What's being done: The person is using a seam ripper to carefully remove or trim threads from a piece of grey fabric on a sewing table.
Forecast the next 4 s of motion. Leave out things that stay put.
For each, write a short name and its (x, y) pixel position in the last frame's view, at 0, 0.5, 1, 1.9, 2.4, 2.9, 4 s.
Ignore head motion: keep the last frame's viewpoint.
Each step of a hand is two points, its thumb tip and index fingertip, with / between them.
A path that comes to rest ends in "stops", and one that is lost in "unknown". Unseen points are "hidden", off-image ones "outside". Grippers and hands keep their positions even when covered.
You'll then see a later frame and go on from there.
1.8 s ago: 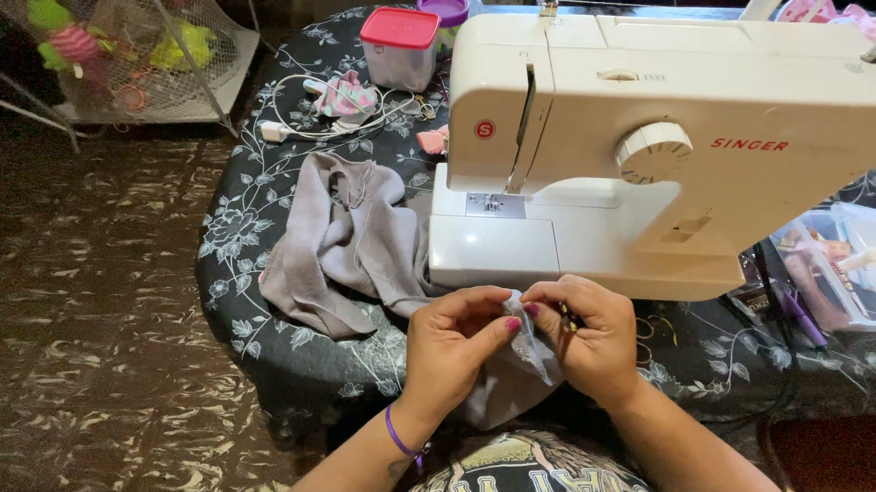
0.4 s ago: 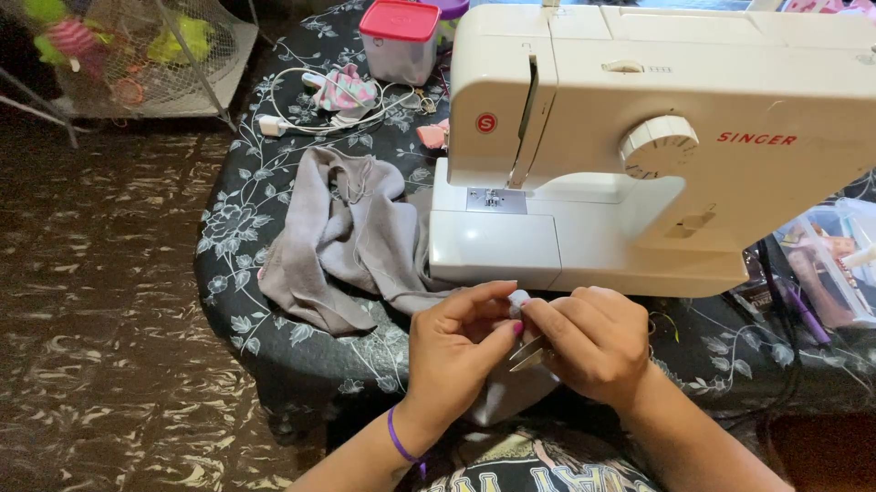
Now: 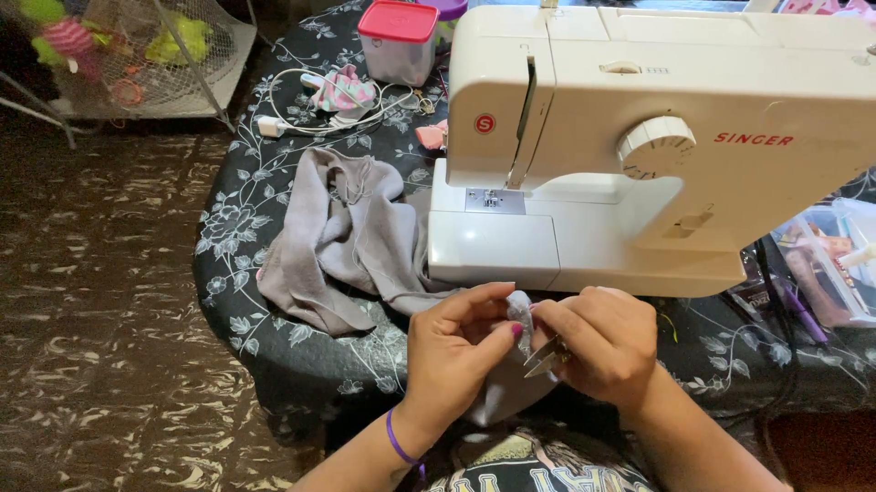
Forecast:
small metal thread snips with yellow handle: (552, 354) (547, 357) (554, 349) (561, 355) (558, 340) (537, 365) (570, 327)
left hand: (514, 326)/(514, 288) (519, 326)/(520, 298) (518, 329)/(519, 298) (508, 311)/(495, 267) (499, 304)/(480, 263) (505, 310)/(486, 266) (495, 330)/(477, 319)
right hand: (537, 325)/(537, 311) (534, 332)/(534, 310) (540, 319)/(538, 302) (528, 336)/(524, 323) (524, 323)/(521, 298) (521, 350)/(521, 329) (544, 337)/(554, 356)

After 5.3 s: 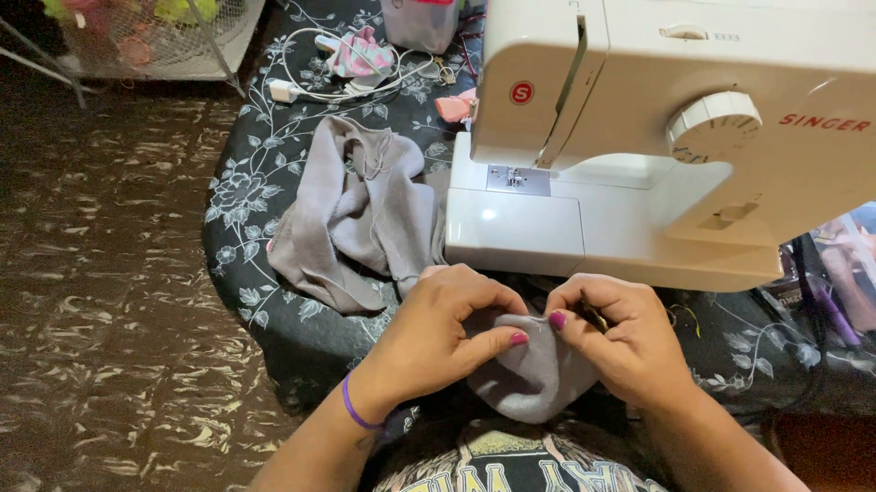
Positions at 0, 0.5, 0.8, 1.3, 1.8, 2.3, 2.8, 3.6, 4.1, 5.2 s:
small metal thread snips with yellow handle: (593, 317) (586, 332) (585, 327) (591, 314) (596, 316) (594, 320) (592, 318) (572, 334) (572, 331) (588, 341)
left hand: (526, 335)/(524, 320) (526, 324)/(518, 318) (529, 313)/(527, 314) (518, 330)/(532, 332) (543, 326)/(528, 325) (543, 327)/(536, 337) (539, 326)/(528, 332) (536, 312)/(521, 328) (539, 319)/(530, 325) (547, 319)/(539, 326)
right hand: (558, 315)/(553, 327) (553, 332)/(545, 323) (549, 319)/(548, 323) (552, 318)/(552, 328) (548, 316)/(551, 329) (557, 318)/(555, 328) (555, 315)/(553, 324) (571, 347)/(560, 338) (568, 343)/(560, 331) (556, 328)/(551, 307)

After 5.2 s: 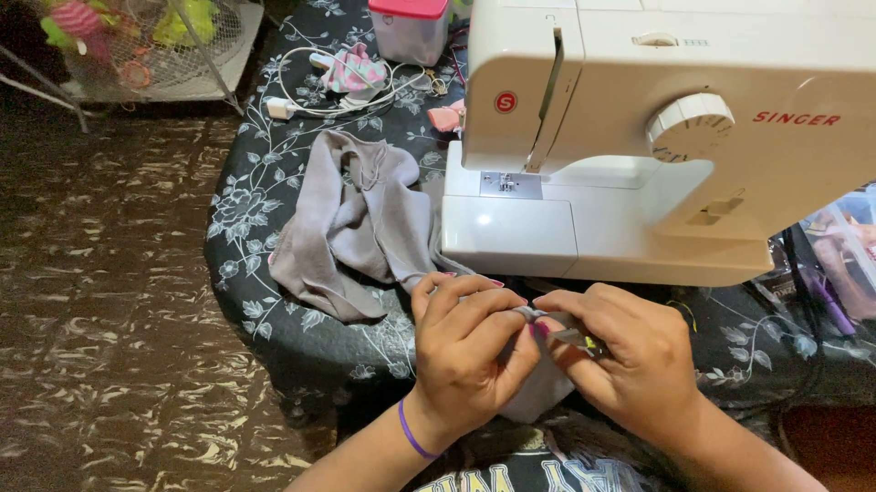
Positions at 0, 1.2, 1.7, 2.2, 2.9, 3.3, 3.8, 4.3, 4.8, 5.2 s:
small metal thread snips with yellow handle: (579, 339) (573, 325) (566, 320) (567, 316) (569, 314) (589, 311) (579, 301) (600, 294) (596, 305) (574, 322)
left hand: (537, 318)/(530, 326) (518, 301)/(512, 312) (531, 310)/(523, 310) (533, 310)/(525, 317) (536, 312)/(525, 325) (532, 302)/(523, 307) (547, 305)/(536, 309) (554, 316)/(545, 315) (546, 319)/(544, 316) (534, 301)/(538, 304)
right hand: (548, 328)/(542, 307) (561, 342)/(552, 309) (561, 328)/(553, 324) (561, 323)/(557, 321) (558, 320)/(560, 336) (567, 315)/(567, 323) (560, 301)/(550, 292) (567, 295)/(564, 310) (566, 314)/(560, 305) (568, 333)/(560, 321)

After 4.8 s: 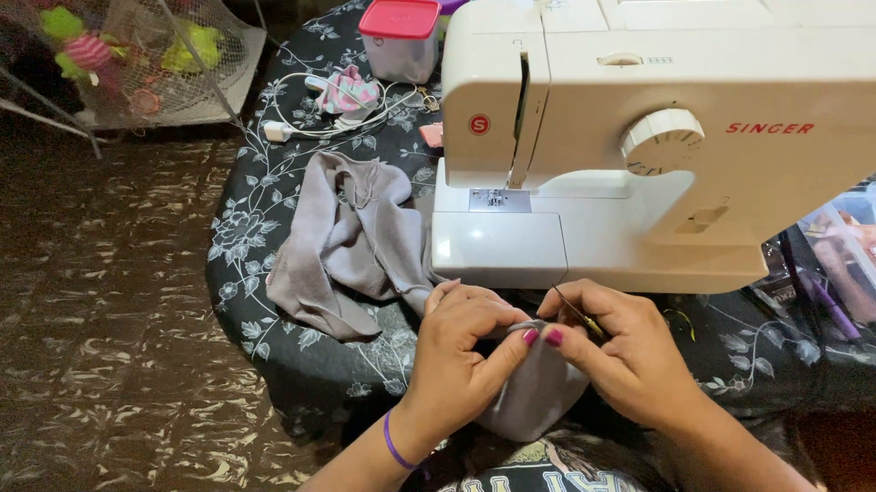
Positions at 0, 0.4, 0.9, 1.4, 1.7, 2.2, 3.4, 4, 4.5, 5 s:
grey fabric garment: (407, 275) (397, 274) (398, 271) (398, 271) (393, 270) (390, 253) (401, 264) stops
small metal thread snips with yellow handle: (582, 318) (561, 336) (558, 332) (556, 326) (570, 293) (555, 274) (553, 310) (519, 374) (564, 345) (581, 329)
left hand: (531, 334)/(530, 331) (516, 317)/(521, 320) (519, 320)/(515, 320) (517, 320)/(517, 321) (512, 288)/(512, 285) (499, 262)/(492, 269) (505, 302)/(508, 304) (515, 314)/(512, 332) (503, 308)/(509, 340) (504, 308)/(508, 340)
right hand: (551, 328)/(547, 319) (555, 348)/(548, 335) (551, 342)/(547, 330) (550, 336)/(549, 333) (559, 298)/(535, 271) (535, 275)/(523, 271) (524, 317)/(524, 300) (521, 358)/(509, 343) (532, 329)/(525, 311) (548, 307)/(542, 312)

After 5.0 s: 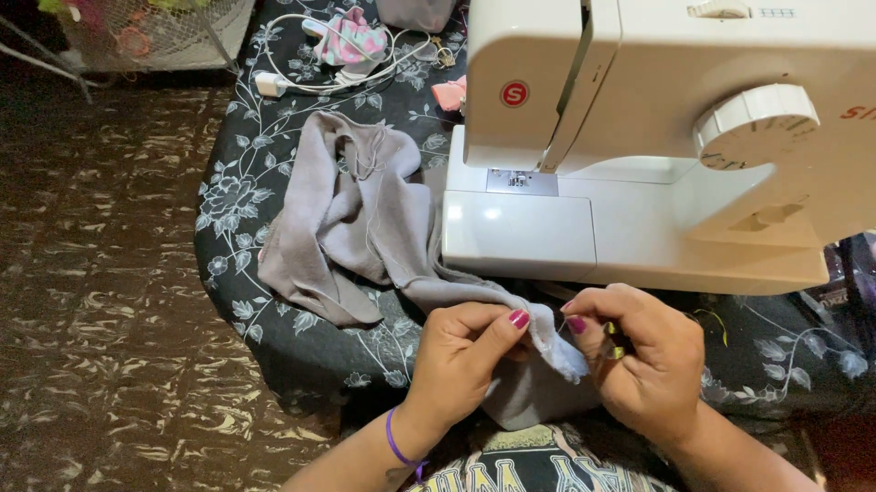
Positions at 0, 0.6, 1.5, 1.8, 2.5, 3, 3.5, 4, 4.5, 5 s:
small metal thread snips with yellow handle: (612, 346) (681, 313) (679, 323) (834, 325) (602, 333) (615, 333) (643, 329) (623, 350) (641, 342) (562, 363)
left hand: (523, 315)/(525, 349) (556, 343)/(540, 287) (563, 325)/(558, 319) (467, 277)/(471, 274) (502, 331)/(518, 333) (489, 379)/(528, 381) (492, 338)/(498, 329) (517, 354)/(519, 345) (514, 345)/(517, 346) (522, 356)/(522, 352)
right hand: (575, 317)/(566, 320) (637, 302)/(628, 312) (639, 305)/(626, 320) (776, 283)/(774, 299) (571, 328)/(555, 321) (575, 332)/(560, 342) (597, 326)/(586, 331) (563, 349)/(564, 353) (639, 356)/(606, 286) (550, 379)/(559, 379)

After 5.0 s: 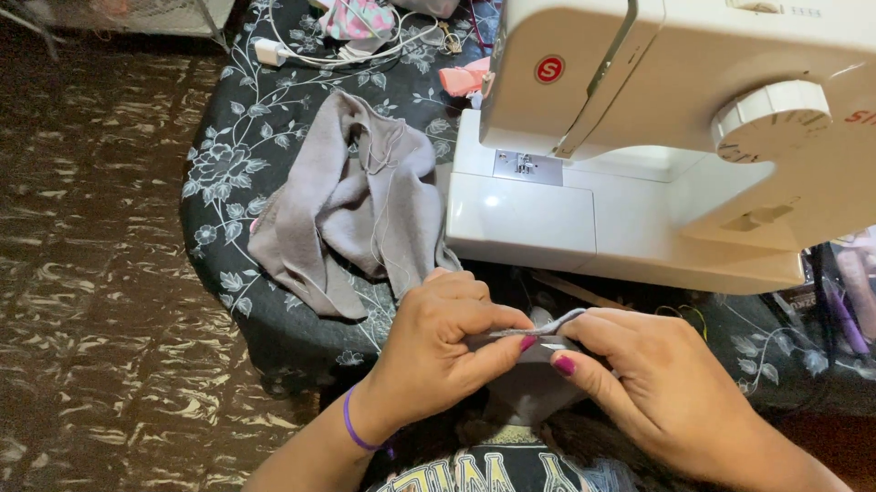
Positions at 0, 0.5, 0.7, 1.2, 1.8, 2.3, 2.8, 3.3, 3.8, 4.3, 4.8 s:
grey fabric garment: (411, 247) (412, 247) (413, 247) (416, 246) (416, 247) (417, 257) (428, 294) (426, 307) (426, 312) (424, 315) (422, 301)
small metal thread snips with yellow handle: (568, 346) (565, 342) (565, 340) (563, 335) (558, 330) (580, 343) (580, 366) (563, 385) (568, 390) (589, 395) (604, 356)
left hand: (532, 336)/(531, 332) (533, 338)/(535, 331) (534, 338)/(535, 332) (535, 328)/(535, 331) (541, 333)/(537, 329) (525, 332)/(526, 327) (542, 377)/(542, 371) (524, 386)/(518, 372) (521, 391)/(516, 383) (527, 398)/(527, 401) (522, 394)/(527, 400)
right hand: (558, 359)/(562, 362) (554, 357)/(566, 363) (552, 353)/(572, 367) (554, 347)/(565, 363) (552, 335)/(570, 371) (580, 349)/(546, 368) (558, 375)/(547, 350) (546, 392)/(530, 370) (540, 390)/(537, 382) (550, 387)/(545, 386) (567, 352)/(564, 372)

